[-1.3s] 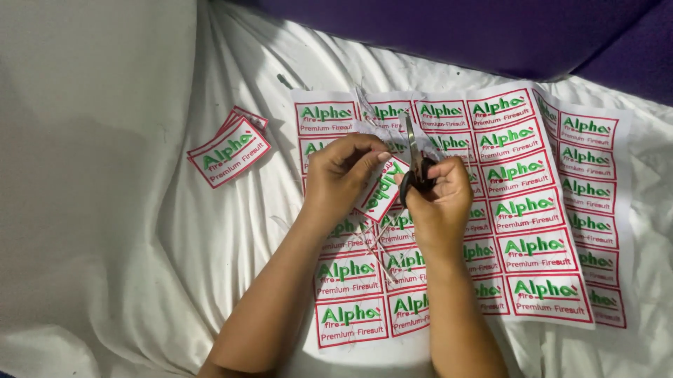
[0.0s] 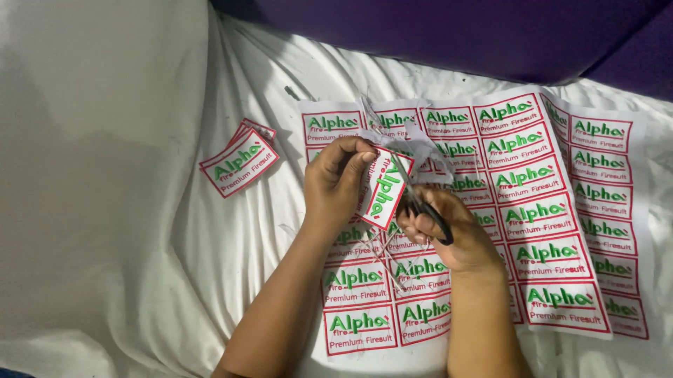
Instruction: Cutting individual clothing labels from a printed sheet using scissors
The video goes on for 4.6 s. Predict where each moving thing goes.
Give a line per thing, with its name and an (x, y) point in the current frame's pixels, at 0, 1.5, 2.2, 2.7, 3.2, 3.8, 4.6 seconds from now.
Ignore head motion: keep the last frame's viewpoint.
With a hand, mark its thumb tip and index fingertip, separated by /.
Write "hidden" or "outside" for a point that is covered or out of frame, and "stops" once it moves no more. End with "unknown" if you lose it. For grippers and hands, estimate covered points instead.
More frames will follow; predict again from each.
black-handled scissors: (413, 198) (419, 181) (403, 188) (390, 183) stops
cut-out Alpha clothing label: (384, 188) (382, 186) (379, 180) (372, 170) (375, 162) (371, 164) (367, 154)
left hand: (367, 151)/(369, 152) (362, 150)/(366, 150) (366, 149)/(361, 137) (362, 146)/(353, 137) (364, 149)/(352, 142) (354, 143)/(342, 138) (355, 151)/(349, 149)
right hand: (412, 215)/(411, 216) (422, 197)/(410, 207) (397, 207)/(404, 209) (389, 209)/(413, 202) (384, 210)/(410, 208) (375, 210)/(409, 208) (382, 209)/(408, 210)

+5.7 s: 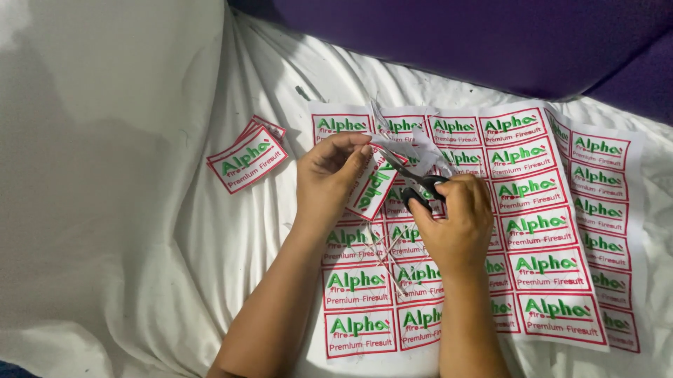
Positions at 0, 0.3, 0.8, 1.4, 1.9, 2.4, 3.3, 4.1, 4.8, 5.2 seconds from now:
black-handled scissors: (409, 177) (410, 179) (408, 179) (432, 179) (442, 184) (408, 181) (404, 182) (406, 183) (404, 184) (409, 181)
cut-out Alpha clothing label: (374, 183) (374, 184) (372, 187) (382, 202) (404, 169) (337, 134) (341, 143) (335, 139) stops
left hand: (371, 150)/(367, 139) (371, 153)/(368, 141) (374, 154)/(372, 142) (387, 173)/(389, 160) (423, 188)/(420, 176) (363, 146)/(356, 143) (365, 153)/(358, 141) (368, 153)/(357, 146) stops
right hand: (416, 195)/(440, 194) (416, 196)/(440, 194) (418, 194)/(438, 196) (410, 192)/(441, 197) (423, 186)/(441, 190) (407, 200)/(436, 197) (405, 201)/(431, 198) (403, 205)/(428, 203) (406, 203)/(431, 202) (399, 200)/(431, 202)

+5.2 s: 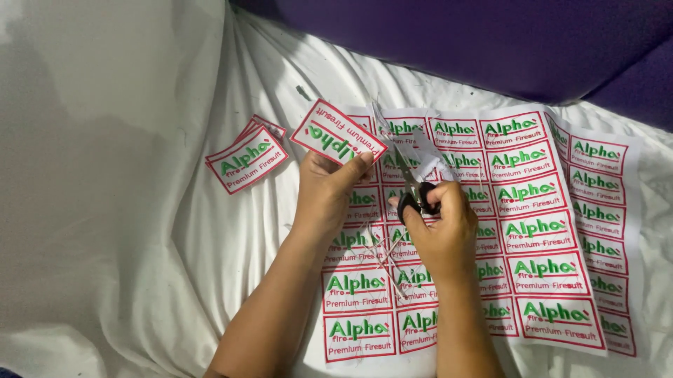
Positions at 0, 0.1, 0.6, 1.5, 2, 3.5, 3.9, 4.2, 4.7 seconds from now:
black-handled scissors: (410, 183) (411, 182) (391, 191) (390, 187) (390, 186) (395, 184) (401, 183) (405, 183) (424, 182)
cut-out Alpha clothing label: (338, 135) (336, 135) (335, 143) (344, 161) (346, 162) (343, 162) (344, 162) (345, 163) (342, 153)
left hand: (370, 158)/(358, 148) (369, 156)/(358, 149) (370, 145)/(359, 141) (379, 157)/(356, 161) (382, 159)/(356, 167) (380, 160)/(375, 152) (381, 156)/(379, 147) (386, 157)/(376, 143) (375, 155)/(368, 148)
right hand: (400, 202)/(432, 205) (397, 201)/(432, 205) (384, 217)/(414, 209) (377, 213)/(412, 214) (384, 214)/(412, 212) (392, 207)/(420, 208) (396, 202)/(425, 207) (401, 200)/(427, 208) (390, 195)/(422, 208)

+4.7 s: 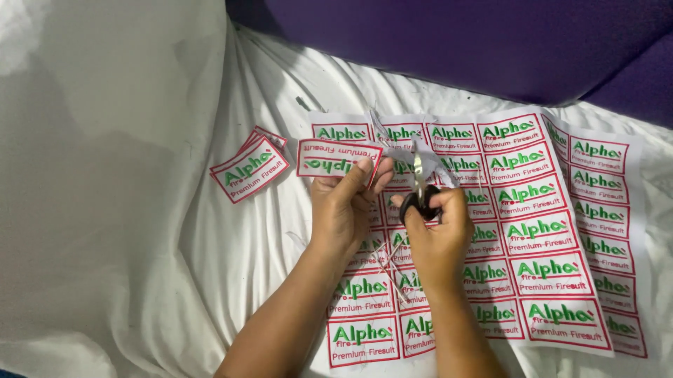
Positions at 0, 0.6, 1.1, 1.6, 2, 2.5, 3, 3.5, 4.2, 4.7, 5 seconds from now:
black-handled scissors: (420, 186) (469, 186) (468, 184) (467, 184) (465, 180) (468, 180) (458, 181) (457, 182) (397, 202) stops
cut-out Alpha clothing label: (339, 161) (390, 169) (391, 168) (421, 173) (429, 177) (423, 175) (414, 173) (404, 160) (388, 145) (387, 153) (385, 154)
left hand: (370, 161)/(363, 155) (412, 195)/(402, 178) (410, 194)/(401, 180) (414, 202)/(409, 176) (411, 198)/(415, 183) (394, 176)/(398, 182) (405, 184)/(404, 179) (379, 169)/(379, 175) (366, 158)/(369, 162) (357, 156)/(363, 159) (356, 153)/(362, 160)
right hand: (387, 200)/(418, 211) (443, 187)/(467, 201) (436, 187)/(459, 199) (441, 186)/(465, 200) (436, 186)/(458, 199) (440, 182)/(457, 194) (432, 183)/(448, 195) (430, 191)/(443, 199) (395, 213)/(393, 224) (399, 211)/(399, 230) (397, 213)/(402, 232)

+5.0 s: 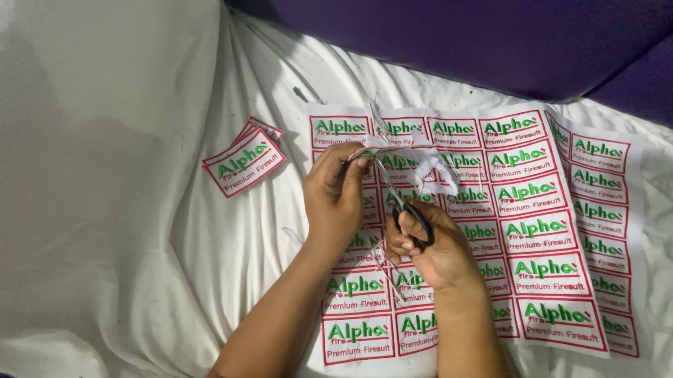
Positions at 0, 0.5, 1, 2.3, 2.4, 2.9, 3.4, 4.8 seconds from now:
black-handled scissors: (399, 202) (398, 203) (400, 202) (428, 189) (416, 197) (400, 203) (401, 203) (465, 183)
left hand: (360, 152)/(366, 159) (359, 154)/(364, 161) (365, 155)/(369, 159) (374, 157)/(371, 159) (373, 159)/(369, 157) (369, 162)/(370, 154) (365, 157)/(370, 156) (373, 162)/(377, 161)
right hand: (401, 215)/(405, 234) (398, 215)/(400, 235) (398, 214)/(400, 234) (410, 206)/(420, 209) (403, 211)/(408, 219) (404, 217)/(402, 235) (406, 215)/(406, 233) (430, 191)/(451, 187)

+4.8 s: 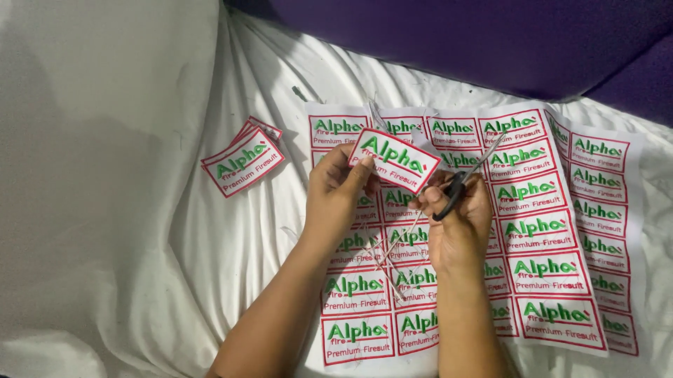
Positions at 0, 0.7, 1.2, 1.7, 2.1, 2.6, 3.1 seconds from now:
black-handled scissors: (463, 181) (452, 183) (464, 180) (477, 178) (469, 175) (467, 187) (459, 186)
cut-out Alpha clothing label: (393, 161) (407, 187) (406, 189) (403, 183) (399, 187) (402, 188) (394, 188)
left hand: (371, 160)/(374, 159) (397, 174)/(392, 165) (401, 178)/(394, 154) (385, 166)/(390, 158) (396, 170)/(393, 169) (405, 181)/(402, 172) (394, 177)/(391, 175)
right hand: (428, 189)/(449, 185) (416, 187)/(451, 187) (427, 185)/(458, 186) (441, 180)/(464, 185) (434, 183)/(458, 184) (435, 188)/(461, 186) (429, 194)/(453, 188)

